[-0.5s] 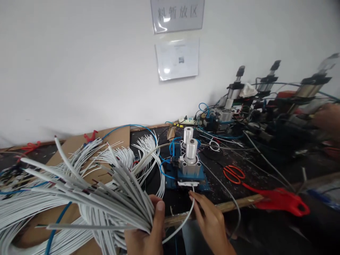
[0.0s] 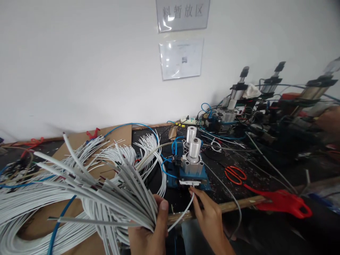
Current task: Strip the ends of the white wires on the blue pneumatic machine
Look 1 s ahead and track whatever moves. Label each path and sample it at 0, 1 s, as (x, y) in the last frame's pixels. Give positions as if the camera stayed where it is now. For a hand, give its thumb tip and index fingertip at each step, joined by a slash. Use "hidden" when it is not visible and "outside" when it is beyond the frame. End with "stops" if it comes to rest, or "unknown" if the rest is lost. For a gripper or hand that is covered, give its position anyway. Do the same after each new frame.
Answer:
bundle of white wires: (127, 198) (134, 200)
left hand: (164, 202)/(164, 205) (165, 218)/(167, 221)

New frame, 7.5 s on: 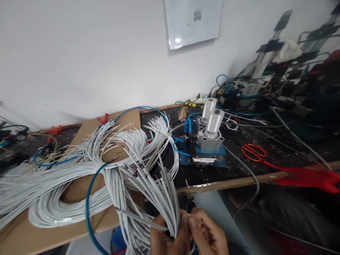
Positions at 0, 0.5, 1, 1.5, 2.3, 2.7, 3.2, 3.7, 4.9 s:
bundle of white wires: (159, 195) (163, 191) (159, 182) (148, 174) (149, 171) (151, 168) (172, 183) (166, 185) (153, 173)
single white wire: (191, 228) (193, 227) (199, 201) (204, 184) (203, 178) (202, 179) (199, 205) (198, 211) (203, 178)
left hand: (187, 217)/(185, 214) (189, 213)/(185, 208) (187, 199)/(181, 193) (185, 178)/(177, 173) (186, 173)/(180, 170) (188, 176)/(180, 168) (194, 201)/(192, 193) (190, 205)/(187, 198) (186, 174)/(187, 176)

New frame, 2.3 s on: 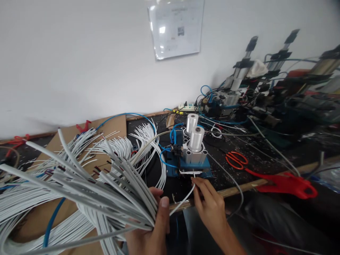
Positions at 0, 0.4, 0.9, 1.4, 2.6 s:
bundle of white wires: (123, 198) (127, 194) (154, 206) (145, 211) (128, 200)
single white wire: (189, 193) (188, 195) (183, 231) (183, 237) (189, 193)
left hand: (166, 198)/(160, 192) (168, 201)/(161, 189) (177, 227)/(176, 217) (172, 234)/(169, 225) (166, 198)/(168, 200)
right hand: (198, 185)/(189, 179) (197, 186)/(188, 180) (190, 242)/(177, 236) (192, 239)/(178, 232) (197, 184)/(189, 179)

